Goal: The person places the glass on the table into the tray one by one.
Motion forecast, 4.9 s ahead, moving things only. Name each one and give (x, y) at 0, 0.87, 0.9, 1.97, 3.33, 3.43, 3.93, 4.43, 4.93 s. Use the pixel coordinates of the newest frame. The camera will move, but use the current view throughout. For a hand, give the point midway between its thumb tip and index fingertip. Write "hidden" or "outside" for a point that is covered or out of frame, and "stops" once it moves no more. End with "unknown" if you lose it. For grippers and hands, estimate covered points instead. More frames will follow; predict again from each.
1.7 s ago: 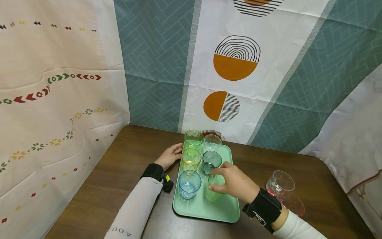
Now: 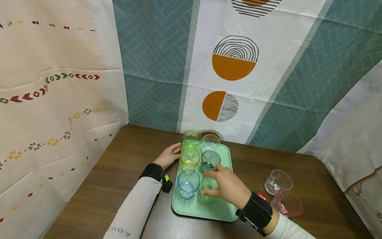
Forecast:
right hand: (201, 186) (201, 185) (201, 184) (242, 177) (273, 176) (273, 176) (273, 176) (272, 176) (266, 174)

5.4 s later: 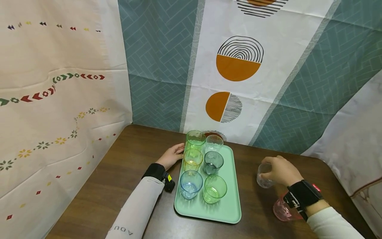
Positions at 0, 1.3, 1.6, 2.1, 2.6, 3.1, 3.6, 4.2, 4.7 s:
clear glass: (267, 175) (247, 154) (240, 152) (232, 149) (229, 149) stops
right hand: (260, 172) (242, 151) (235, 148) (228, 145) (225, 146) stops

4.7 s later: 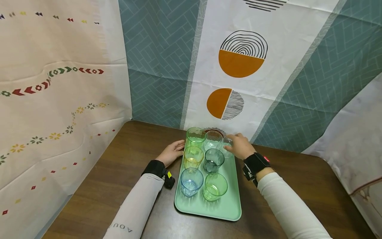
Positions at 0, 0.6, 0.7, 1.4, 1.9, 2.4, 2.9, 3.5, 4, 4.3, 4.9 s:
pink glass: (288, 211) (288, 211) (288, 211) (288, 211) (288, 211) (288, 211) (298, 212) (297, 211) (295, 211) (292, 208) (278, 194)
right hand: (224, 142) (235, 145) (237, 147) (253, 164) (265, 178) (274, 192) (282, 200) (282, 202) (279, 202) (277, 199) (264, 183)

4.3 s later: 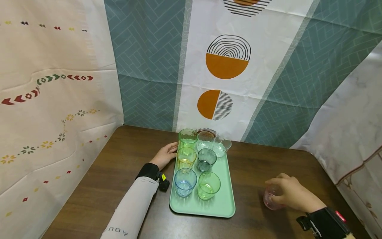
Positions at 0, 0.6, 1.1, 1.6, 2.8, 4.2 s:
pink glass: (276, 197) (263, 184) (251, 173) (247, 167) (227, 159) hidden
right hand: (267, 193) (255, 179) (246, 167) (243, 161) (223, 154) unknown

